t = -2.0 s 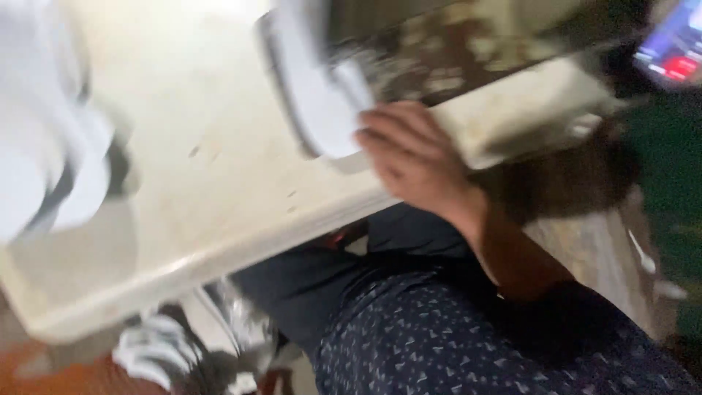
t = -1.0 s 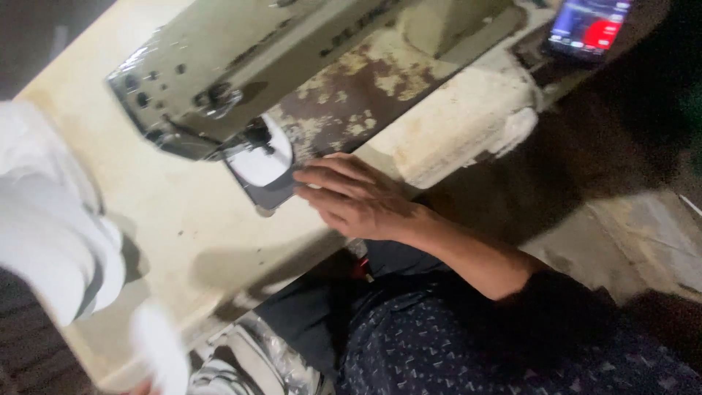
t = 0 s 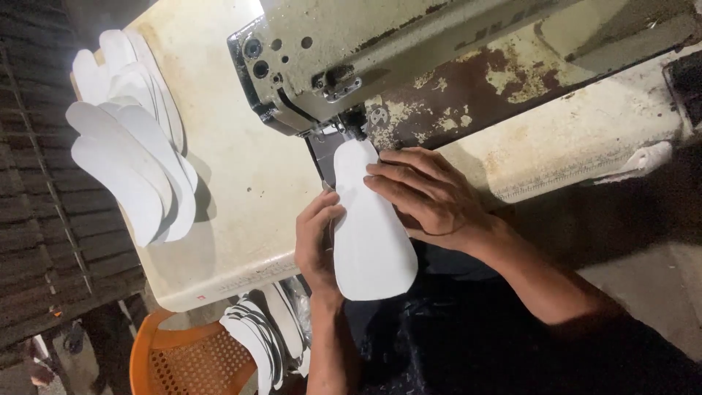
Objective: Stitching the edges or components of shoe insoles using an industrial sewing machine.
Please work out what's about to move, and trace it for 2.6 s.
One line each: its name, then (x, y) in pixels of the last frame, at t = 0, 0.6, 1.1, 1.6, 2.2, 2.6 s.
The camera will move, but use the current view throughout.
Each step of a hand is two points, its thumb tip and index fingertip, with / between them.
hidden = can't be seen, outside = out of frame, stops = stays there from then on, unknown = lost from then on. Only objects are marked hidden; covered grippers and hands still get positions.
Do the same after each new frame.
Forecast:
white shoe insole: (327, 131) (327, 131) (327, 131) (327, 131) outside outside
white shoe insole: (367, 222) (368, 200) (372, 190) (357, 186) (353, 175) (361, 167)
left hand: (351, 220)/(341, 207) (285, 165)/(296, 162) (281, 142)/(277, 153) (273, 139)/(264, 111) (308, 91)/(294, 36) (307, 105)/(301, 94)
right hand: (389, 199)/(364, 184) (380, 205)/(368, 188) (394, 193)/(380, 183) (402, 190)/(367, 186) (403, 190)/(361, 179) (390, 187)/(375, 173)

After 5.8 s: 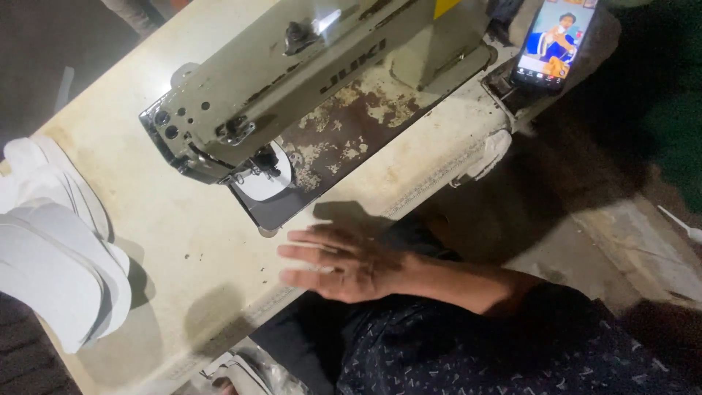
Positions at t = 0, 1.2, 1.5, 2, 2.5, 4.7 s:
white shoe insole: (265, 178) (265, 178) (265, 178) (184, 61) (214, 215) hidden
white shoe insole: hidden (296, 244) (297, 235) (308, 215) (294, 212) (273, 201)
left hand: (269, 349)/(230, 350) (296, 293)/(293, 269) (279, 276)/(288, 249) (190, 193)/(189, 172) (224, 222)/(199, 228) unknown
right hand: (307, 273)/(286, 273) (319, 235)/(299, 225) (314, 243)/(300, 224) (319, 233)/(310, 216) (334, 236)/(307, 222) (296, 243)/(294, 217)

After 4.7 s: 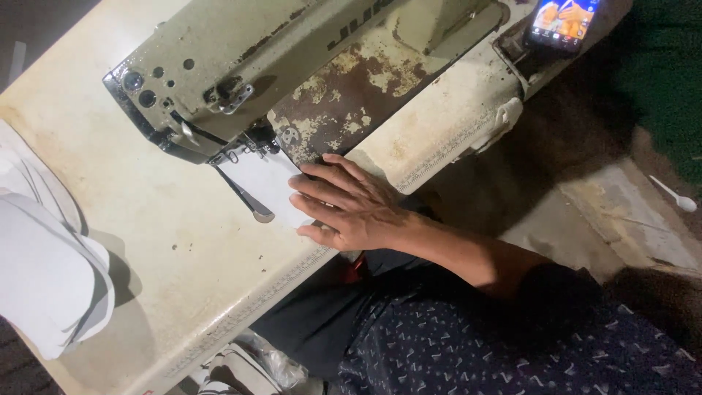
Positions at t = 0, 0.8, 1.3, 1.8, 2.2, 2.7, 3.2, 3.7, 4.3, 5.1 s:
white shoe insole: (268, 184) (273, 172) (267, 164) (267, 164) (267, 164) (267, 164) (267, 164) (267, 164) (267, 164) (159, 38)
white shoe insole: hidden hidden (326, 296) (321, 286) (319, 278) (316, 254) (313, 249) (308, 241) (301, 221) (304, 210)
right hand: (295, 229)/(291, 201) (304, 223)/(297, 201) (316, 234)/(292, 234) (315, 228)/(298, 225) (333, 263)/(299, 220) (321, 223)/(305, 222) (319, 225)/(302, 221) (316, 225)/(303, 221) (322, 224)/(309, 216) (321, 214)/(314, 210)

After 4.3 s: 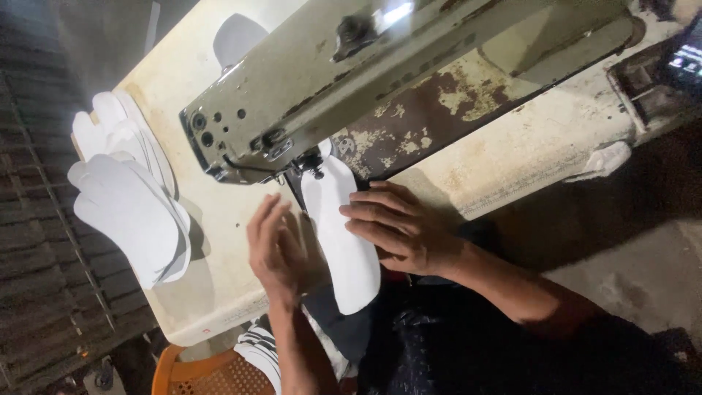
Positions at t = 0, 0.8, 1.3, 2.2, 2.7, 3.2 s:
white shoe insole: (237, 42) (246, 38) (227, 47) (250, 215) (88, 275) hidden
white shoe insole: (340, 233) (344, 223) (339, 215) (337, 205) (330, 200) (315, 186)
left hand: (278, 221)/(288, 205) (266, 149)/(265, 160) (255, 152)/(256, 159) (286, 254)/(251, 230) (142, 327)/(127, 299) (164, 346)/(154, 343)
right hand: (360, 239)/(348, 230) (360, 231)/(354, 225) (357, 235)/(351, 225) (370, 225)/(353, 227) (368, 226)/(347, 221) (344, 249)/(335, 219)

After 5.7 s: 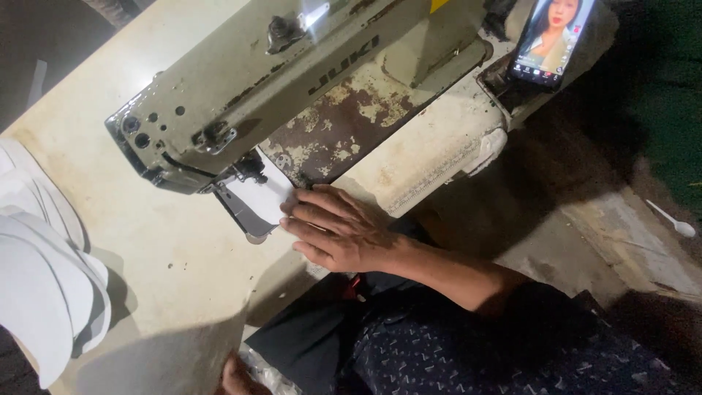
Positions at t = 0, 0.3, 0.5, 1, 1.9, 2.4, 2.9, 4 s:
white shoe insole: (263, 192) (265, 191) (263, 191) (162, 72) (162, 72) (162, 72) (128, 86) hidden
white shoe insole: hidden (217, 350) (269, 338) (308, 306) (291, 249) (284, 238) (287, 232) (272, 222)
right hand: (293, 244)/(281, 222) (294, 245)/(282, 221) (295, 251)/(281, 228) (298, 247)/(285, 240) (308, 242)/(292, 241) (307, 234)/(295, 239) (305, 232)/(298, 233) outside

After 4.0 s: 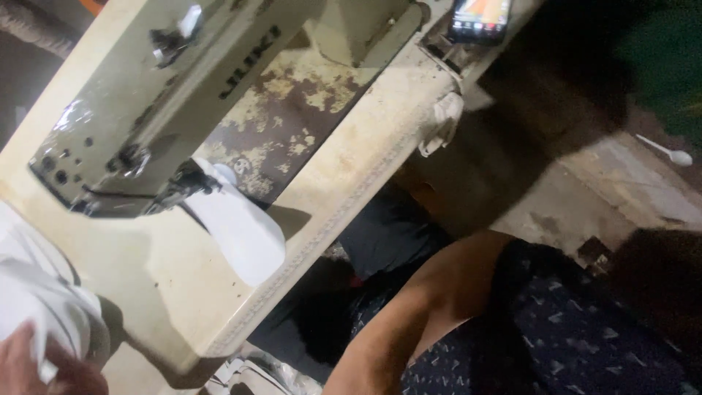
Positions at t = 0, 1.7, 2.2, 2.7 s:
white shoe insole: (236, 225) (198, 216) (222, 225) (219, 220)
right hand: outside (283, 233)/(261, 237) (280, 239)/(265, 234) (279, 239)/(260, 228)

